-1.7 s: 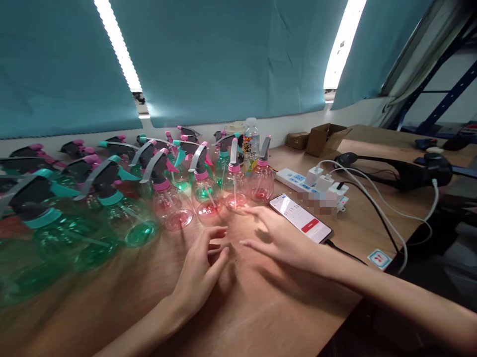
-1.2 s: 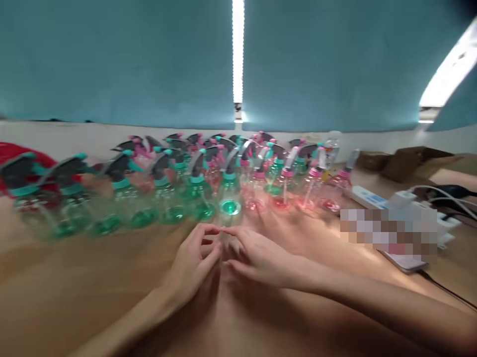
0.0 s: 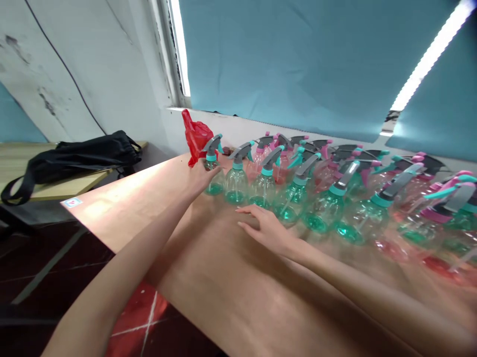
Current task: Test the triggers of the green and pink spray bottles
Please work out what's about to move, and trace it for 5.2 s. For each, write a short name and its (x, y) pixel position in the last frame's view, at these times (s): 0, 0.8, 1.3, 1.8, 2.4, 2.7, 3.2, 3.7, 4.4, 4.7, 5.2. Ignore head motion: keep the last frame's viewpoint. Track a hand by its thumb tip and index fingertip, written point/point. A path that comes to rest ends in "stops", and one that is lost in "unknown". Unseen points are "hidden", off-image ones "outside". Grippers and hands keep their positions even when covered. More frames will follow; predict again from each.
green spray bottle with grey trigger head: (213, 174) (279, 249) (407, 291) (454, 296) (433, 268) (434, 265) (436, 265) (435, 263) (430, 262) (433, 263) (428, 263)
right hand: (242, 225)/(236, 214) (274, 285)/(272, 224) (404, 335)/(378, 256) unknown

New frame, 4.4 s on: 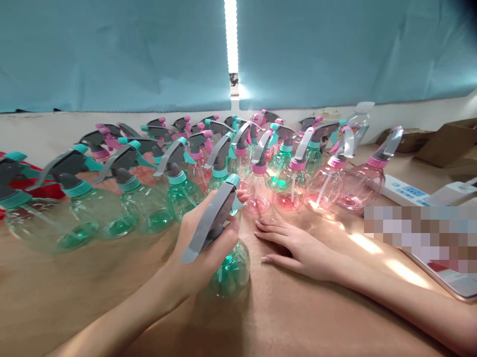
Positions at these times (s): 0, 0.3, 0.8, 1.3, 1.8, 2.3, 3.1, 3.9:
green spray bottle with grey trigger head: (224, 251) (225, 252) (226, 252) (200, 316) outside outside outside outside
left hand: (237, 223)/(245, 205) (236, 221)/(246, 203) (237, 221)/(245, 198) (211, 271)/(219, 231) (178, 315)/(176, 261) (189, 314)/(191, 254) (189, 319)/(198, 251) (183, 324)/(199, 282)
right hand: (265, 261)/(251, 236) (265, 261)/(252, 236) (265, 261)/(253, 236) (265, 262)/(253, 237) (266, 263)/(253, 238) (267, 262)/(255, 238) (263, 293)/(247, 256) (264, 296)/(247, 255)

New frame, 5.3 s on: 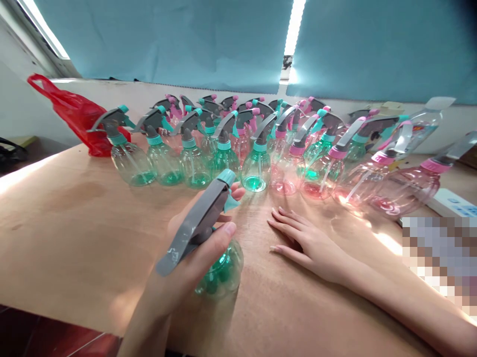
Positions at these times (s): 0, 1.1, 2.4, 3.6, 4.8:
left hand: (235, 222)/(234, 188) (236, 224)/(239, 188) (224, 222)/(225, 189) (230, 220)/(232, 187) (228, 216)/(234, 212)
right hand: (274, 249)/(266, 221) (270, 261)/(263, 224) (254, 269)/(247, 225) unknown

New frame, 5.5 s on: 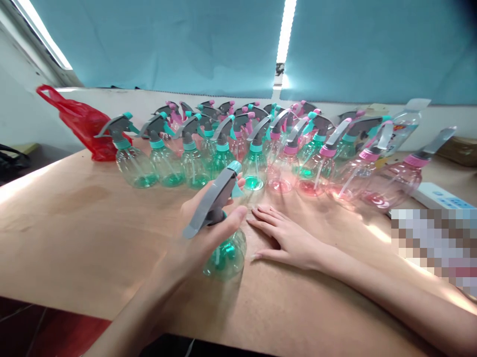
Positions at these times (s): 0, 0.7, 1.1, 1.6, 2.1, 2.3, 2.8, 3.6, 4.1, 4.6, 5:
green spray bottle with grey trigger head: (224, 234) (210, 235) (133, 227) (93, 181) (115, 169) (115, 170) (110, 170) (108, 166) stops
green spray bottle with grey trigger head: (133, 160) (133, 160) (133, 160) (133, 160) (131, 171) (134, 171) (137, 172) (151, 228) (225, 214) (247, 210) (248, 208)
left hand: (245, 209)/(240, 183) (207, 256)/(201, 216) (111, 241)/(105, 215) (79, 182)/(70, 171) (100, 168)/(92, 155) (100, 169)/(91, 157) (90, 168)/(79, 156) (150, 199)/(159, 182) (239, 186)/(245, 174) (266, 184)/(274, 168) (266, 185)/(275, 162)
right hand: (253, 263)/(247, 220) (203, 274)/(200, 228) (113, 263)/(126, 212) (91, 176)/(114, 155) (96, 165)/(114, 150) (101, 160)/(118, 152) (110, 160)/(121, 155) (124, 232)/(145, 227) (267, 253)/(262, 213) (266, 253)/(258, 207) (262, 245)/(254, 204)

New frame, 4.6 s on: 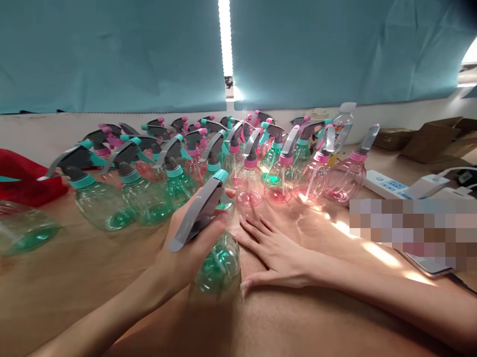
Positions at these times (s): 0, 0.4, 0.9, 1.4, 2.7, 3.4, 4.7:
green spray bottle with grey trigger head: (214, 248) (214, 246) (208, 240) (207, 241) (208, 238) (208, 237) (204, 242)
left hand: (226, 217)/(233, 194) (226, 218)/(233, 188) (217, 211)/(231, 190) (216, 211)/(221, 207) (218, 209)/(228, 194) (217, 207)/(228, 193) (211, 215)/(219, 207)
right hand: (244, 296)/(231, 234) (239, 286)/(226, 231) (239, 288)/(227, 228) (239, 292)/(228, 228) (259, 241)/(234, 238) (257, 243)/(235, 250) unknown

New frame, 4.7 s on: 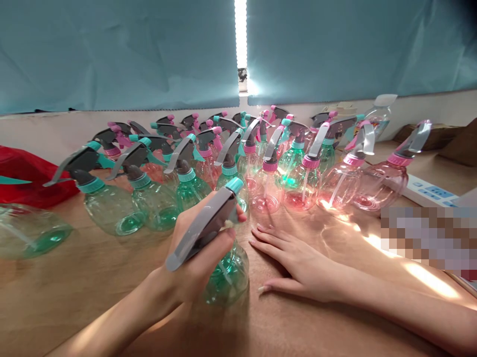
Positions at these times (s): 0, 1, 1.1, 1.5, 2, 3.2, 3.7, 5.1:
left hand: (233, 231)/(242, 221) (239, 222)/(246, 196) (238, 222)/(246, 197) (236, 219)/(246, 198) (235, 219)/(245, 199) unknown

